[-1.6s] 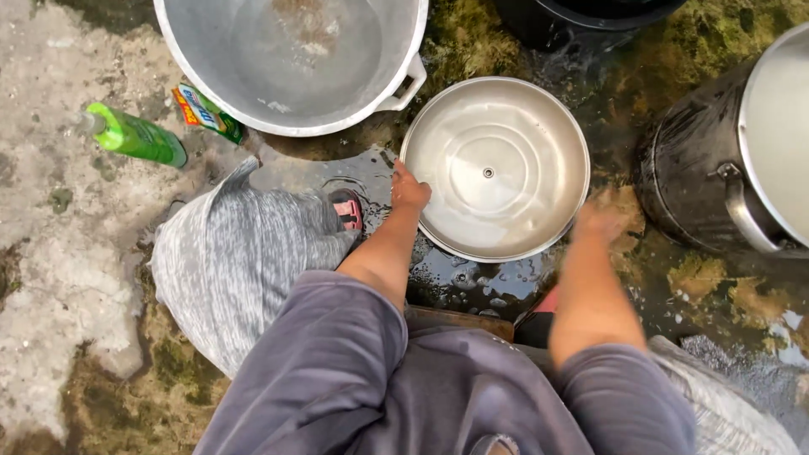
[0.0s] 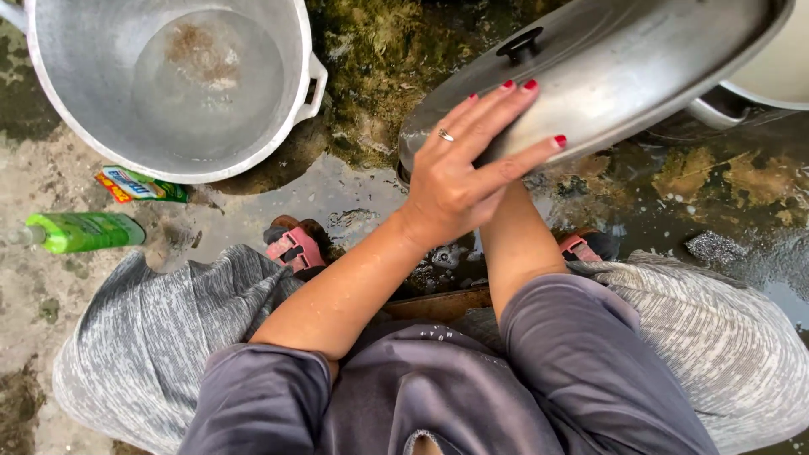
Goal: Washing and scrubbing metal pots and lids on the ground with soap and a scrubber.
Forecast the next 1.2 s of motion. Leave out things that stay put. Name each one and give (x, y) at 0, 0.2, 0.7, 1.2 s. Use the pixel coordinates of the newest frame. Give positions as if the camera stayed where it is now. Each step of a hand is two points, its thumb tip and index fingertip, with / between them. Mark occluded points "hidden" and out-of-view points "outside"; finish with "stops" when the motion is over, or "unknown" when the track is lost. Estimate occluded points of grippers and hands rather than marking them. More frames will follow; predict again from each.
round steel pot lid with black knob: (588, 78) (549, 49) (463, 104) (479, 110)
left hand: (509, 148)/(553, 138) (465, 125)/(498, 86) (372, 105)/(333, 72) (56, 69)/(30, 49)
right hand: (475, 95)/(456, 91) (489, 112)/(478, 109) (541, 152)/(552, 144) (555, 133)/(572, 131)

